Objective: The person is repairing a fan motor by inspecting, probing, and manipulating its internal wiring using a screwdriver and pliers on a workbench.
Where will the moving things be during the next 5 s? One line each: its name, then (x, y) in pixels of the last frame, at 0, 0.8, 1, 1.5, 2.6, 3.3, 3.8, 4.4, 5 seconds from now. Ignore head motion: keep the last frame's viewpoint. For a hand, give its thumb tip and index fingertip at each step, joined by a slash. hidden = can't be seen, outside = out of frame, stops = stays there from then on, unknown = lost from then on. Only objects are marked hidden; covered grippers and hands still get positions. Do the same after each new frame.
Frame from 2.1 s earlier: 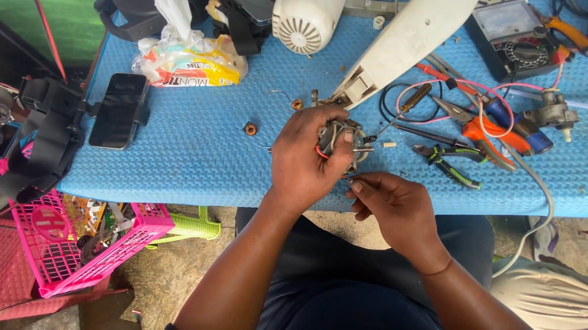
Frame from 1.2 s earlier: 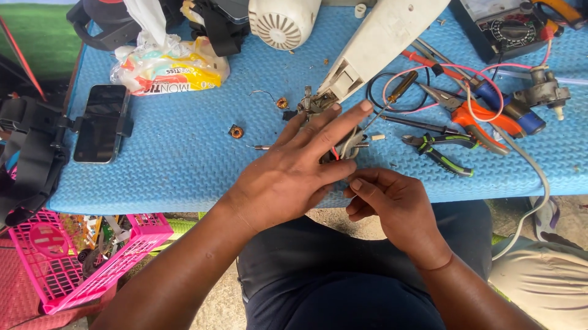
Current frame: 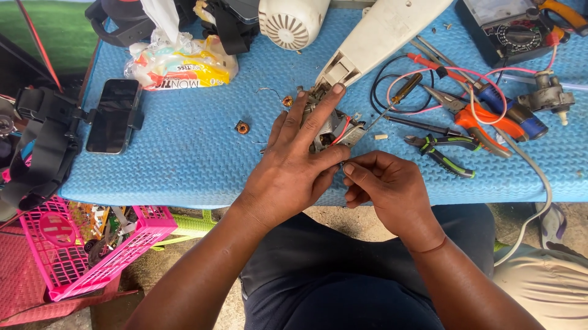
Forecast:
left hand: (333, 163)/(342, 159) (343, 156)/(350, 146) (343, 160)/(351, 146) (337, 163)/(358, 154) (331, 165)/(324, 114) (338, 145)/(339, 99) (339, 143)/(352, 103) (348, 177)/(348, 155) (348, 162)/(338, 165)
right hand: (348, 168)/(344, 170) (488, 192)/(485, 183) (500, 183)/(500, 170) (438, 164)/(443, 135) (352, 128)/(347, 103) (355, 125)/(346, 106) (362, 172)/(360, 158) (349, 182)/(339, 176) (352, 181)/(342, 176)

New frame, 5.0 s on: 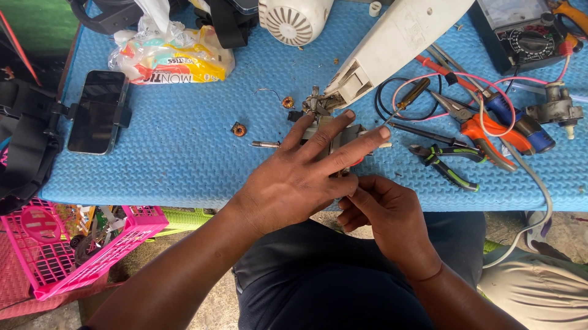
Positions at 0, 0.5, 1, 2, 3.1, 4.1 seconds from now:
orange-handled long-nose pliers: (478, 126) (478, 126) (478, 126) (483, 123) (464, 204) (412, 175)
left hand: (352, 175)/(342, 178) (354, 168)/(353, 173) (350, 183)/(377, 172) (347, 187)/(356, 185) stops
right hand: (354, 192)/(343, 185) (353, 189)/(344, 181) (357, 190)/(345, 182) (499, 149)/(495, 127) (460, 223)/(438, 191) (417, 189)/(396, 169)

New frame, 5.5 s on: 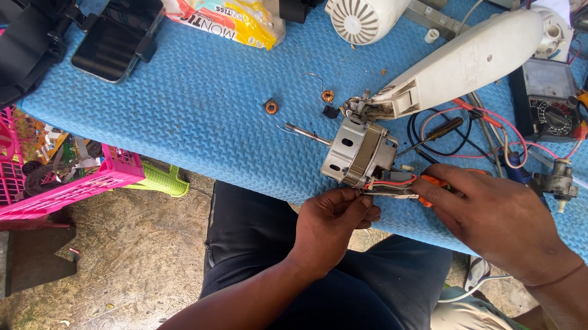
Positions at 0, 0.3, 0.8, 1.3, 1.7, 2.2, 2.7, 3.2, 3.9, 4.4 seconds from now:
metal fan motor: (358, 152) (358, 152) (358, 152) (358, 152) (358, 152) (358, 152) (358, 152) (364, 148) (368, 149) (378, 141)
orange-handled long-nose pliers: (423, 192) (423, 192) (422, 193) (419, 195) (419, 196) (453, 200) (470, 168) (476, 172) stops
left hand: (366, 201)/(373, 199) (366, 201)/(373, 200) (366, 201)/(373, 199) (364, 200)/(371, 200) (364, 200)/(371, 203) (360, 203)/(372, 197) (353, 195)/(377, 196) (379, 194)/(407, 193) (362, 191)/(381, 191) (366, 177)/(370, 177)
right hand: (431, 201)/(418, 183) (428, 201)/(419, 184) (426, 201)/(417, 187) (420, 202)/(412, 187) (420, 204)/(409, 179) (453, 212)/(442, 182) (475, 188)/(477, 153) (373, 217)/(362, 203) (361, 210)/(373, 202) (371, 195)/(385, 189)

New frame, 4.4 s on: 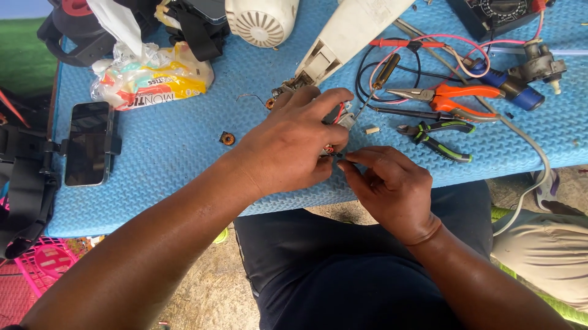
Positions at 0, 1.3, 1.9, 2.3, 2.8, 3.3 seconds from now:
left hand: (326, 157)/(327, 156) (342, 157)/(334, 155) (337, 160)/(328, 160) (340, 166)/(327, 155) (335, 156)/(333, 153) (336, 159)/(333, 148)
right hand: (342, 170)/(350, 159) (343, 167)/(346, 153) (343, 168)/(346, 153) (343, 162)/(337, 163) (341, 158)/(338, 157) (345, 156)/(342, 160)

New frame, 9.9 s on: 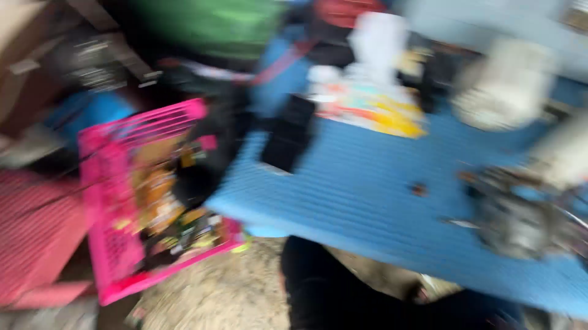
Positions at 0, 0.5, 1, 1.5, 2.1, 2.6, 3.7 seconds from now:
metal fan motor: (514, 225) (514, 225) (514, 225) (546, 266) outside outside outside
left hand: (114, 161)/(112, 163) outside outside outside outside outside outside
right hand: (433, 308)/(441, 311) outside outside outside outside outside outside

